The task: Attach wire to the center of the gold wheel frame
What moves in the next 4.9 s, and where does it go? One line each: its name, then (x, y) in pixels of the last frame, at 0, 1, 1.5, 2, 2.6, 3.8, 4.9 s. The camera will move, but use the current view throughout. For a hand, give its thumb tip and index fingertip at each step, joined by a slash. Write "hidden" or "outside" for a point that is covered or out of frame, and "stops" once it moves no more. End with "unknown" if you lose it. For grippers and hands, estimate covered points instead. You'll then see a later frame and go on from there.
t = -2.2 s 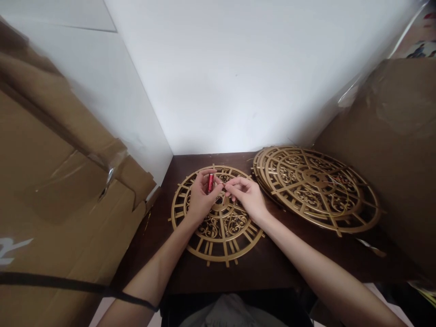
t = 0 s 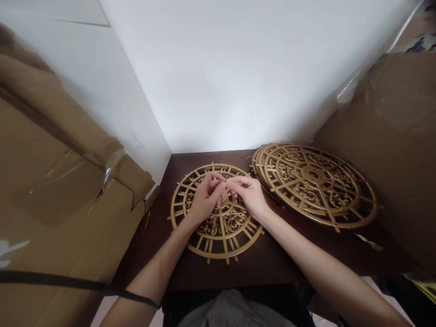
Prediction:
thin wire with tiny LEDs: (225, 182) (214, 198) (214, 199) (215, 196) (217, 193) stops
left hand: (226, 185)/(224, 183) (213, 174)/(209, 179) (211, 175)/(207, 180) (211, 174)/(206, 179) (215, 176)/(209, 182) (216, 178)/(210, 182) (202, 170)/(199, 169)
right hand: (226, 183)/(226, 184) (214, 214)/(212, 217) (214, 218)/(217, 221) (214, 214)/(221, 218) (214, 216)/(206, 214) (214, 217)/(208, 219) (227, 195)/(223, 193)

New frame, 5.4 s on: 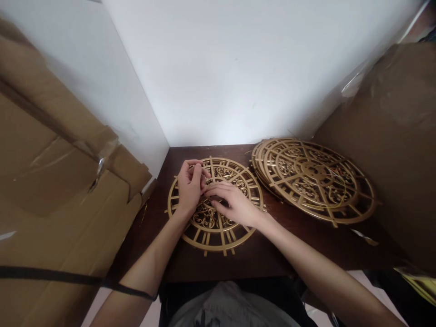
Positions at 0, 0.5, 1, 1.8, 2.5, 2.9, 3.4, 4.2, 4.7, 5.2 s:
red AA battery: (199, 192) (199, 192) (196, 186) (210, 197) (209, 194) (209, 195) (210, 193) (209, 194) (209, 195) (215, 198)
thin wire with tiny LEDs: (215, 189) (213, 193) (230, 176) (229, 173) (224, 178) stops
left hand: (203, 165)/(202, 166) (202, 164)/(199, 165) (200, 166)/(204, 168) (222, 178)/(225, 174) (226, 177)/(220, 178) (225, 177)/(220, 179) (226, 178)/(220, 180) (226, 178)/(220, 180) (226, 178)/(220, 180) (224, 176)/(223, 171)
right hand: (214, 202)/(203, 201) (215, 195)/(212, 192) (231, 174)/(230, 171) (231, 173)/(231, 174) (224, 180)/(224, 181) (224, 179)/(226, 183) (224, 180)/(224, 181) (225, 180)/(225, 183) (225, 179)/(225, 182) (228, 175)/(228, 178)

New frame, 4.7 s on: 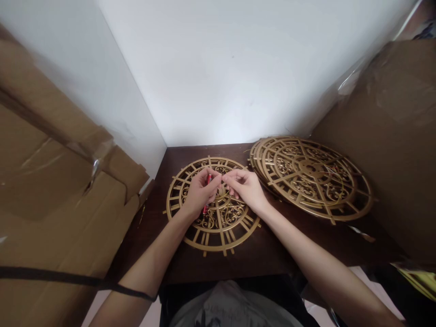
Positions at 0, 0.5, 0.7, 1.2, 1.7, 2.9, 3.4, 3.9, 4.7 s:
red AA battery: (208, 194) (213, 197) (214, 199) (214, 199) (214, 200) (214, 201) (206, 195) (206, 193) (202, 190)
thin wire with tiny LEDs: (222, 177) (224, 175) (224, 175) (224, 175) (224, 176) (224, 175) (217, 183) (211, 189) (208, 197)
left hand: (225, 177)/(219, 179) (222, 176)/(221, 170) (227, 178)/(224, 173) (226, 178)/(224, 176) (226, 179)/(223, 175) (225, 179)/(221, 177) (214, 170)/(209, 172) (208, 168)/(203, 172) (202, 166)/(195, 172)
right hand: (223, 178)/(224, 181) (227, 174)/(227, 177) (226, 175)/(226, 177) (225, 176)/(225, 178) (225, 176)/(225, 180) (226, 176)/(226, 176) (226, 190)/(223, 178) (214, 200)/(211, 196) (209, 208)/(211, 209)

